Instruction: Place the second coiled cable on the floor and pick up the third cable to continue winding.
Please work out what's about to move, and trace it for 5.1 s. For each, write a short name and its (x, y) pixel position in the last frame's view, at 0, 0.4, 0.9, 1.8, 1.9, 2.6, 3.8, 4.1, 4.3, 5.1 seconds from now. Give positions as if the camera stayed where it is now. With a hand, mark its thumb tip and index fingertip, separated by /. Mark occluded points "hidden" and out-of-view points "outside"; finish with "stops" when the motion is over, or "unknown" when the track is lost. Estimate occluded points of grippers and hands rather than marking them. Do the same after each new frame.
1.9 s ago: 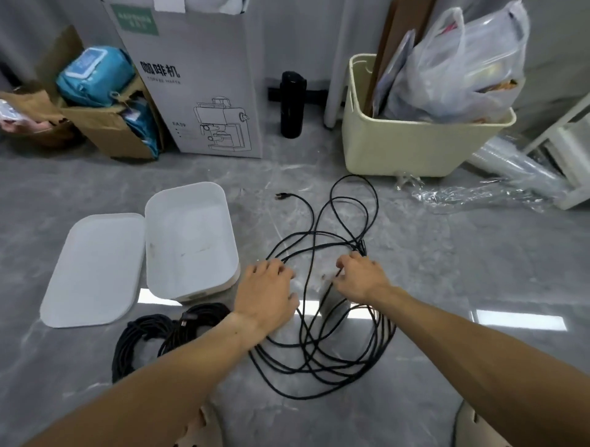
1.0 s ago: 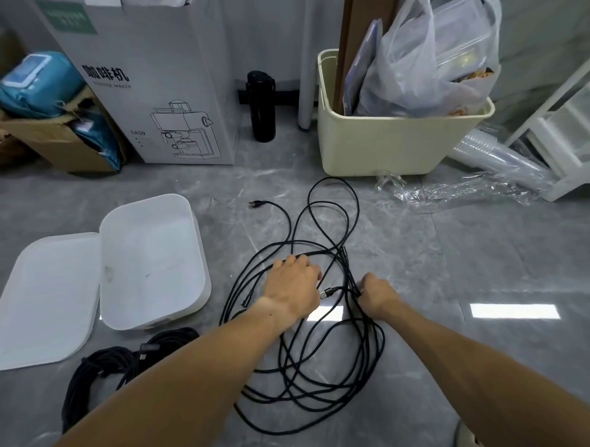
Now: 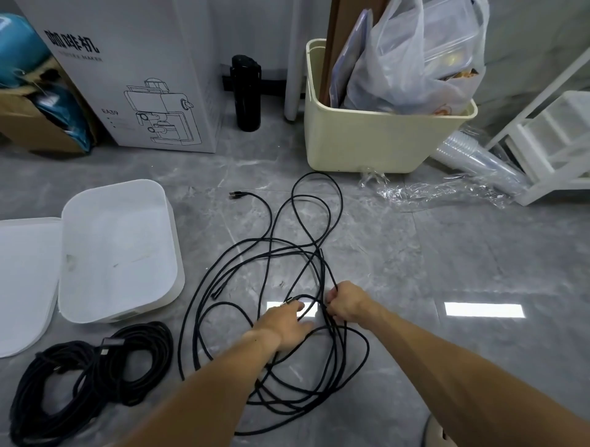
long black USB cable: (323, 306) (319, 306) (318, 296) (399, 378) hidden hidden hidden hidden hidden hidden
left hand: (312, 319)/(303, 303) (331, 348)/(314, 314) (303, 325)/(304, 291) (347, 226)/(375, 225) (360, 176)/(388, 193) unknown
right hand: (334, 308)/(329, 307) (332, 305)/(331, 306) (320, 297)/(327, 295) (335, 227)/(322, 234) (342, 207)/(328, 213) unknown

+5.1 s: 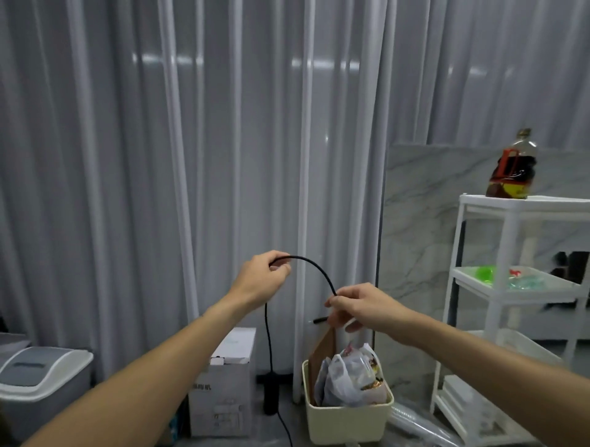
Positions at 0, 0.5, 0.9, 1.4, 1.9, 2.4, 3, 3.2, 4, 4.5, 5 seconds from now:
long black USB cable: (266, 313) (265, 275) (265, 243) (259, 244) (240, 257) (292, 262) (302, 244) (285, 235) (297, 255) (310, 306) (311, 317)
left hand: (287, 265)/(293, 259) (285, 211)/(296, 202) (296, 170)/(309, 171) (296, 164)/(317, 165) (271, 216)/(273, 219) (295, 176)/(303, 178) (301, 291)/(307, 290) (286, 261)/(293, 264) (303, 283)/(310, 279) (290, 232)/(293, 233) (311, 325)/(308, 313)
right hand: (331, 300)/(325, 310) (321, 261)/(318, 273) (338, 222)/(337, 241) (299, 176)/(302, 183) (343, 115)/(329, 132) (286, 243)/(292, 254) (319, 184)/(311, 194) (319, 203)/(316, 214) (302, 236)/(300, 243) (301, 295)/(298, 291) (298, 264)/(297, 266)

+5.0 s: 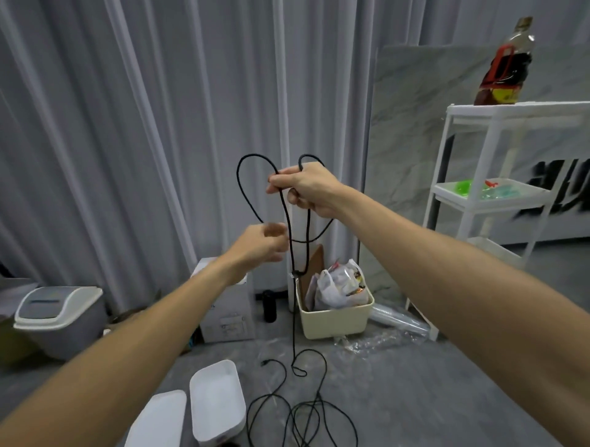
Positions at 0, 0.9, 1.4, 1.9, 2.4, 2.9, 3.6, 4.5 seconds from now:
long black USB cable: (289, 230) (289, 260) (299, 264) (299, 274) (286, 277) (306, 292) (303, 303) (301, 302)
left hand: (289, 237)/(288, 229) (247, 202)/(251, 200) (306, 268)/(310, 274) (266, 225)/(273, 224) (263, 240)/(268, 229) (289, 252)/(297, 255) (275, 243)/(278, 241) (271, 221)/(276, 218)
right hand: (272, 180)/(272, 183) (287, 233)/(284, 234) (288, 210)/(285, 212) (297, 251)/(293, 247) (289, 240)/(286, 245) (292, 232)/(290, 239) (296, 256)/(292, 263) (301, 273)/(302, 276)

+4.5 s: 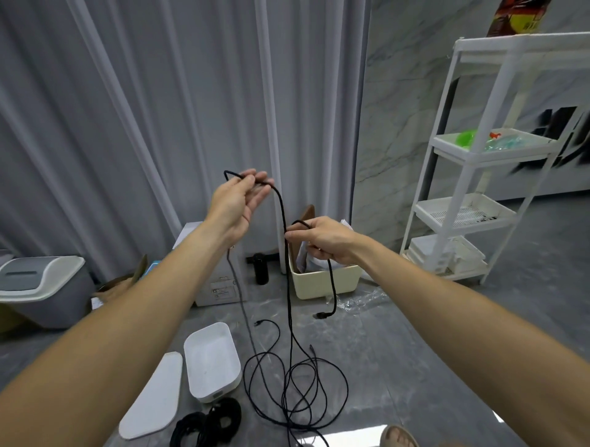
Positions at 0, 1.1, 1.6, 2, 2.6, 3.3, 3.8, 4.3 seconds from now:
long black USB cable: (288, 267) (290, 261) (294, 267) (282, 255) (286, 258) (290, 257) (296, 253) (292, 251)
left hand: (250, 178)/(256, 174) (270, 214)/(279, 214) (247, 159)/(255, 157) (262, 178)/(253, 174) (256, 188)/(262, 191) (248, 174)/(252, 176) (236, 167)/(238, 170) (265, 181)/(269, 183)
right hand: (287, 236)/(288, 239) (279, 185)/(277, 195) (282, 234)/(281, 238) (271, 189)/(268, 197) (271, 216)/(271, 224) (288, 207)/(289, 217) (293, 204)/(295, 217) (290, 200)/(292, 212)

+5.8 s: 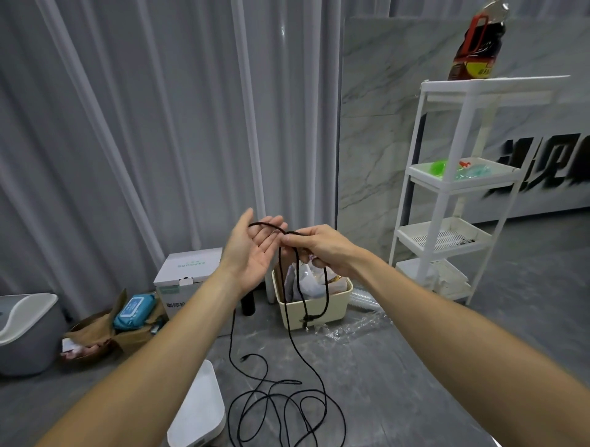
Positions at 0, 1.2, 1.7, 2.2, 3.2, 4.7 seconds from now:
long black USB cable: (283, 277) (294, 288) (309, 305) (308, 316) (303, 309) (261, 323)
left hand: (254, 210)/(277, 217) (243, 223)/(251, 229) (255, 254)/(266, 259) (272, 280)/(279, 287) (295, 263)/(303, 261) (264, 217)/(275, 237)
right hand: (282, 238)/(280, 248) (292, 250)/(282, 259) (302, 244)/(291, 257) (297, 239)/(286, 255) (287, 229)/(270, 261) (283, 271)/(248, 244)

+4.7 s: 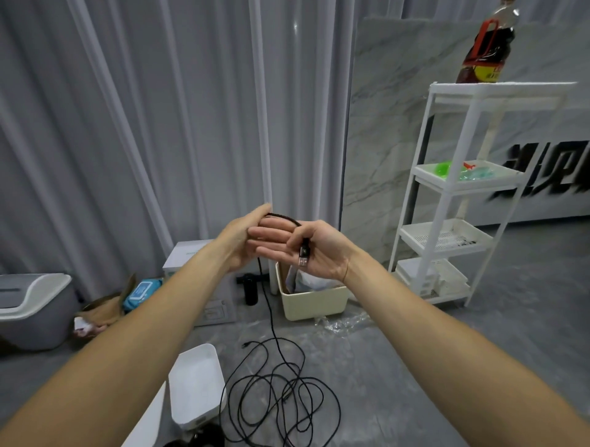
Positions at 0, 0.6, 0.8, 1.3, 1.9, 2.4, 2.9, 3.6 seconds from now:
long black USB cable: (267, 300) (292, 329) (297, 352) (224, 349) (240, 325) (268, 284) (301, 282) (309, 238)
left hand: (274, 204)/(283, 224) (292, 261)/(312, 257) (311, 298)/(317, 329) (288, 283)/(268, 306) (298, 226)/(290, 240) (298, 188)/(316, 212) (288, 227)/(324, 258) (284, 196)/(271, 227)
right hand: (289, 253)/(258, 228) (281, 278)/(253, 228) (302, 280)/(284, 221) (311, 292)/(276, 262) (299, 264)/(248, 268) (286, 198)/(247, 202) (322, 189)/(330, 148) (293, 208)/(258, 269)

